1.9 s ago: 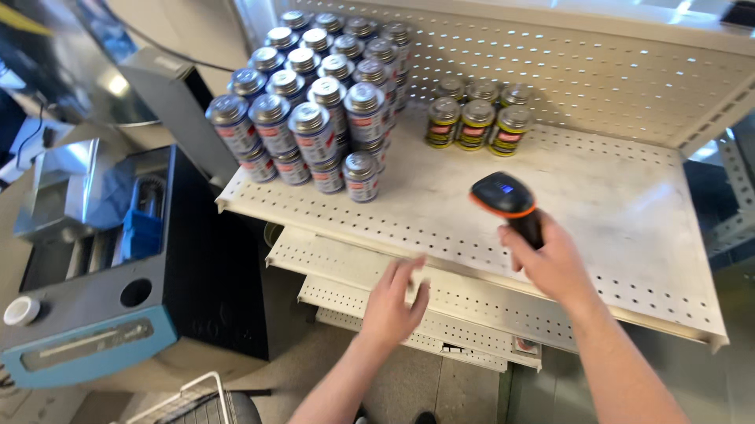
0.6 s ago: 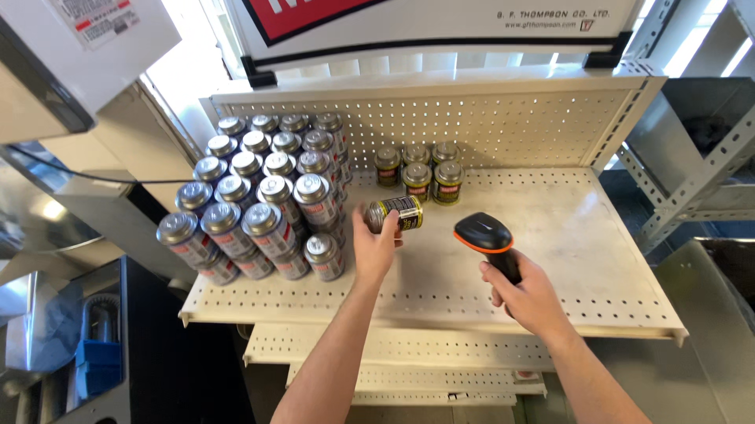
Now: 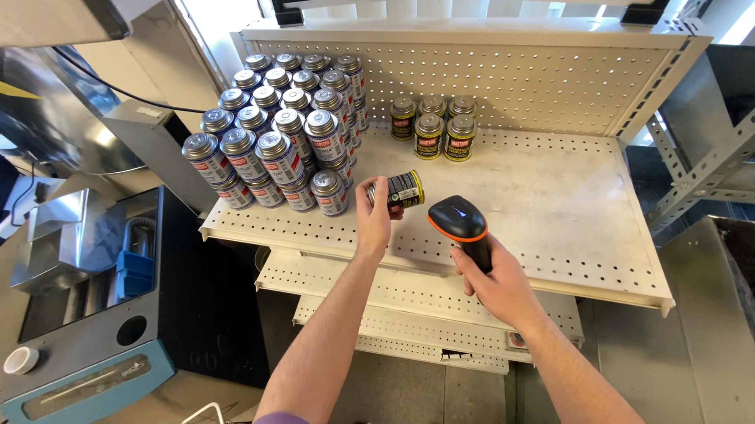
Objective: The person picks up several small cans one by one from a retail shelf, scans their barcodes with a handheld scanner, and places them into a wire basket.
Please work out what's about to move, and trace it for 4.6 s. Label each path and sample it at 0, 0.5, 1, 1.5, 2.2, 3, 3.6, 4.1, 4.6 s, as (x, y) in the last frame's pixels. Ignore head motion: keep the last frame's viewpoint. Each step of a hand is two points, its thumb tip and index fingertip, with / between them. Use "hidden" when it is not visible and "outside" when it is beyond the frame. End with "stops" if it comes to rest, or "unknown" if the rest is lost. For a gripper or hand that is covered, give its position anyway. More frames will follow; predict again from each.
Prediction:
black and orange barcode scanner: (461, 226) (447, 235) (441, 238) (444, 234) (454, 226) (331, 287) outside outside outside
small yellow and black can: (398, 192) (397, 192) (396, 191) (399, 190) (401, 187) (281, 346) outside outside outside
left hand: (382, 179)/(380, 182) (382, 181)/(380, 176) (380, 181)/(378, 175) (384, 179)/(381, 175) (383, 174)/(380, 173) (255, 347)/(271, 335) outside outside outside
right hand: (455, 253)/(459, 259) (437, 260)/(445, 278) (430, 264)/(435, 275) (433, 260)/(440, 272) (446, 253)/(451, 261) (336, 314)/(352, 324) outside outside outside

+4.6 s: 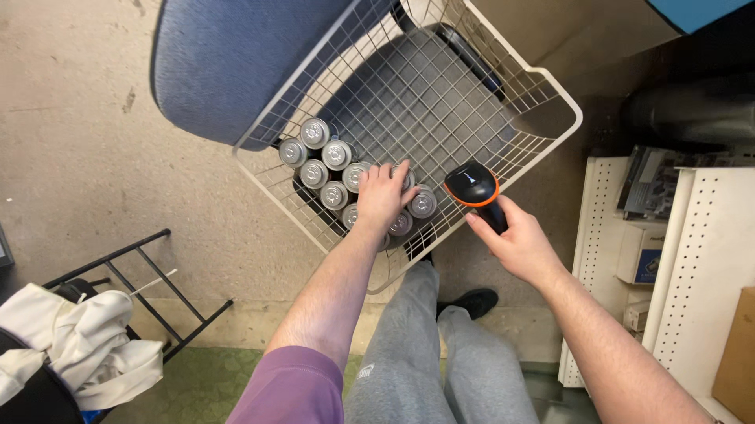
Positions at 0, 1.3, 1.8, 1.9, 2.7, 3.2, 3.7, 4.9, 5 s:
black and orange barcode scanner: (475, 192) outside hidden hidden outside hidden hidden hidden hidden
left hand: (416, 190)/(406, 162) (708, 377)/(735, 322) outside outside unknown
right hand: (467, 218)/(479, 223) outside outside outside outside unknown

